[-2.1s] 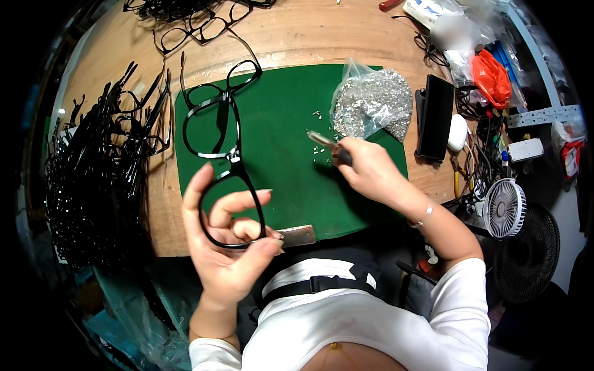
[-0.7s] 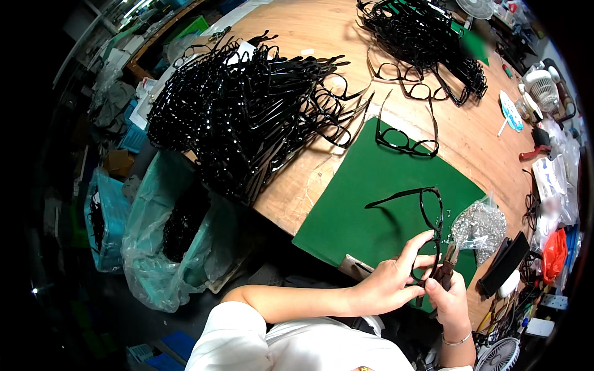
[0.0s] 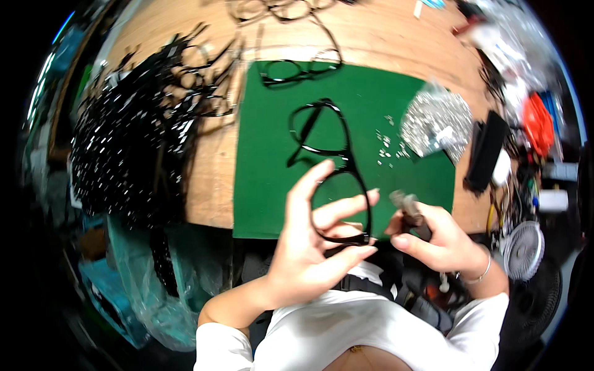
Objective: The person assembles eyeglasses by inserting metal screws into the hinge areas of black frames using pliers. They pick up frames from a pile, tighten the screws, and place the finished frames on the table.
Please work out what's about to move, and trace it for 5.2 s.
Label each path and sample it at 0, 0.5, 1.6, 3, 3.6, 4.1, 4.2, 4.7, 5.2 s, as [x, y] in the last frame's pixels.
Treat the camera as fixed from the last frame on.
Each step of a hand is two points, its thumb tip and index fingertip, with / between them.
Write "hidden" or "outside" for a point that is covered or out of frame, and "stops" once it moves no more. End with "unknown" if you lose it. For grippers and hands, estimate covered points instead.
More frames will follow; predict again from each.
pliers with dark handles: [411, 213] [381, 244] [394, 168] [402, 225] [387, 232] [393, 194] [390, 195] [398, 198] [379, 154]
black eyeglass frame: [340, 161] [364, 167] [348, 214] [354, 256] [360, 260] [316, 190] [292, 185] [271, 202] [271, 202]
black eyeglass frame: [304, 69] [304, 69] [304, 69] [304, 69] [304, 69] [304, 69] [304, 69] [346, 74] [345, 151]
left hand: [366, 251]/[320, 163] [366, 247]/[336, 168] [346, 280]/[331, 198] [355, 268]/[365, 225] [362, 267]/[370, 228] [317, 221]/[317, 195] [286, 200]/[288, 178] [328, 61]/[327, 70] [373, 240]/[298, 144]
right hand: [395, 240]/[393, 230] [379, 261]/[383, 247] [399, 181]/[401, 170] [396, 252]/[393, 246] [383, 248]/[399, 238] [387, 211]/[391, 203] [385, 211]/[389, 201] [397, 209]/[399, 200] [385, 167]/[392, 162]

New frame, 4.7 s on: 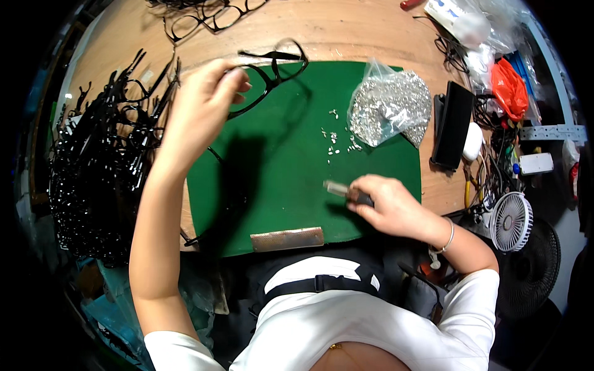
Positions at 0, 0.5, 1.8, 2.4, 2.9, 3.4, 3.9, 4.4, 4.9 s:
pliers with dark handles: [353, 194] [325, 151] [362, 199] [360, 247] [347, 238] [336, 195] [337, 158] [358, 201] [359, 183]
black eyeglass frame: [267, 77] [260, 173] [311, 166] [299, 169] [302, 165] [300, 232] [315, 268] [320, 253] [325, 255]
left hand: [240, 71]/[244, 80] [306, 261]/[208, 178] [342, 247]/[291, 174] [326, 254]/[275, 175] [332, 248]/[276, 170] [312, 297]/[277, 235] [316, 287]/[315, 269] [331, 262]/[316, 220] [338, 265]/[322, 217]
right hand: [354, 206]/[355, 196] [334, 164]/[341, 156] [339, 237]/[337, 233] [354, 271]/[353, 257] [350, 260]/[368, 249] [349, 203]/[348, 174] [349, 171]/[349, 160] [329, 220]/[334, 214] [332, 213]/[330, 213]

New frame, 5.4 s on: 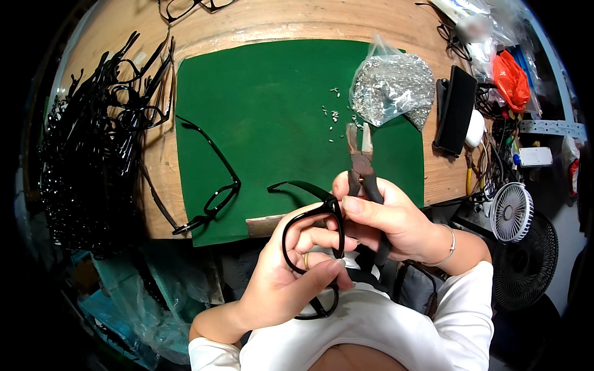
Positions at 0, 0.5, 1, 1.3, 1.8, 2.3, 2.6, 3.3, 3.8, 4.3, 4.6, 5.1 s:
pliers with dark handles: [362, 167] [368, 170] [373, 191] [357, 231] [357, 224] [350, 169] [346, 162] [356, 163] [333, 168] [343, 151] [359, 154] [384, 168]
black eyeglass frame: [323, 258] [327, 253] [311, 263] [309, 267] [319, 270] [283, 247] [239, 186] [215, 208] stops
black eyeglass frame: [218, 4] [218, 4] [218, 4] [218, 4] [218, 4] [218, 4] [218, 4] outside [270, 65] [258, 177] [314, 154] [346, 141]
left hand: [332, 268]/[324, 207] [338, 263]/[327, 206] [320, 275]/[320, 218] [316, 277]/[325, 230] [331, 273]/[333, 225] [295, 267]/[291, 223] [236, 197]/[222, 168] [244, 3]/[236, 1] [254, 192]/[217, 118] [320, 285]/[204, 174] [347, 230]/[288, 160] [353, 215]/[315, 153]
right hand: [343, 200]/[337, 201] [340, 205]/[344, 203] [357, 230]/[357, 217] [356, 255]/[357, 245] [356, 243]/[375, 231] [345, 189]/[348, 177] [342, 182]/[347, 172] [350, 178]/[351, 173] [355, 177]/[349, 148] [351, 165]/[353, 156] [352, 176]/[358, 166] [362, 204]/[359, 205]

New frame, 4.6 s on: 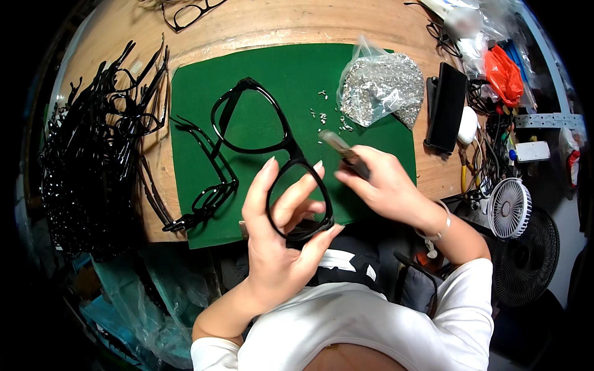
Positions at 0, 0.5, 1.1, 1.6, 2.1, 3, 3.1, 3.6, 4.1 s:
pliers with dark handles: [347, 155] [370, 167] [372, 192] [338, 236] [336, 168] [316, 150] [315, 152] [350, 177] [355, 173]
black eyeglass frame: [289, 153] [307, 143] [290, 151] [294, 157] [292, 135] [301, 264] [311, 255] [317, 236] [309, 260]
left hand: [335, 229]/[272, 162] [341, 214]/[297, 153] [326, 243]/[269, 155] [321, 244]/[271, 159] [322, 225]/[271, 140] [291, 275]/[302, 296] [311, 271]/[316, 268] [331, 243]/[313, 200] [319, 263]/[314, 212]
right hand: [341, 177]/[348, 167] [347, 203]/[347, 204] [357, 240]/[348, 224] [341, 256]/[357, 240] [339, 188]/[334, 156] [332, 164]/[334, 154] [332, 164]/[333, 155] [326, 197]/[329, 195] [338, 210]/[338, 213]

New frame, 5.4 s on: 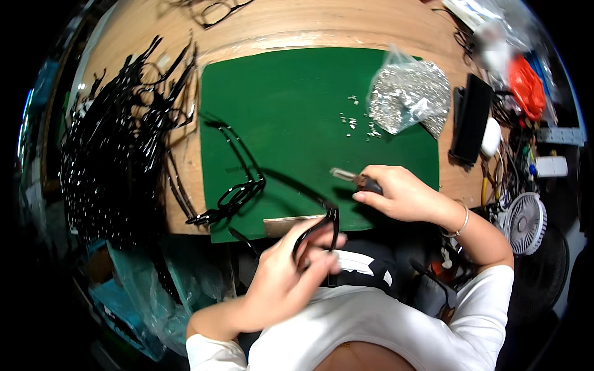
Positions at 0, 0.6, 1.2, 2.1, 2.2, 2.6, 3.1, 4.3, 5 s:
pliers with dark handles: [360, 181] [355, 154] [362, 190] [400, 181] [397, 194] [391, 176] [374, 243] [368, 155] [391, 175]
black eyeglass frame: [317, 237] [245, 207] stops
black eyeglass frame: [226, 8] [226, 8] [250, 11] [326, 153] [331, 151] [344, 144] [329, 157] [318, 225] [340, 244]
left hand: [326, 256]/[322, 217] [266, 122]/[246, 83] [230, 3]/[241, 12] [360, 231]/[305, 158] [364, 224]/[314, 157] [369, 228]/[324, 149] [348, 248]/[304, 155] [331, 281]/[300, 218] [349, 247]/[336, 196]
right hand: [358, 197]/[364, 185] [364, 170]/[364, 143] [378, 194]/[374, 166] [373, 197]/[378, 191] [372, 213]/[375, 205] [371, 210]/[372, 210] [374, 266]/[369, 253] [375, 175]/[379, 154] [366, 194]/[371, 190]

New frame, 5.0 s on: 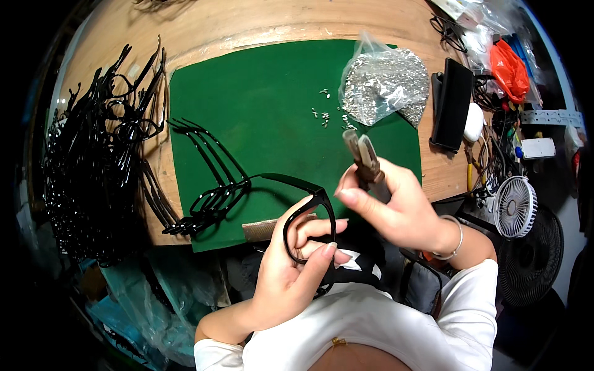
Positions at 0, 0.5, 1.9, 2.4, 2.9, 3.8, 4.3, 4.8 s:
pliers with dark handles: [368, 170] [369, 151] [436, 149] [454, 161] [361, 171] [354, 173] [359, 236] [362, 227]
black eyeglass frame: [318, 248] [331, 234] [331, 258] [326, 253] [326, 264] [318, 269] [311, 279] [313, 279]
left hand: [328, 249]/[311, 197] [344, 241]/[331, 192] [340, 253]/[327, 196] [342, 254]/[328, 203] [337, 268]/[337, 219] [329, 272]/[331, 220] [321, 282]/[333, 241] [323, 278]/[333, 236]
right hand: [343, 192]/[348, 187] [344, 188]/[342, 190] [437, 163]/[445, 153] [437, 169]/[434, 168] [344, 209]/[349, 213] [339, 209]/[343, 211] [358, 261]/[361, 245] [361, 251]/[372, 257]

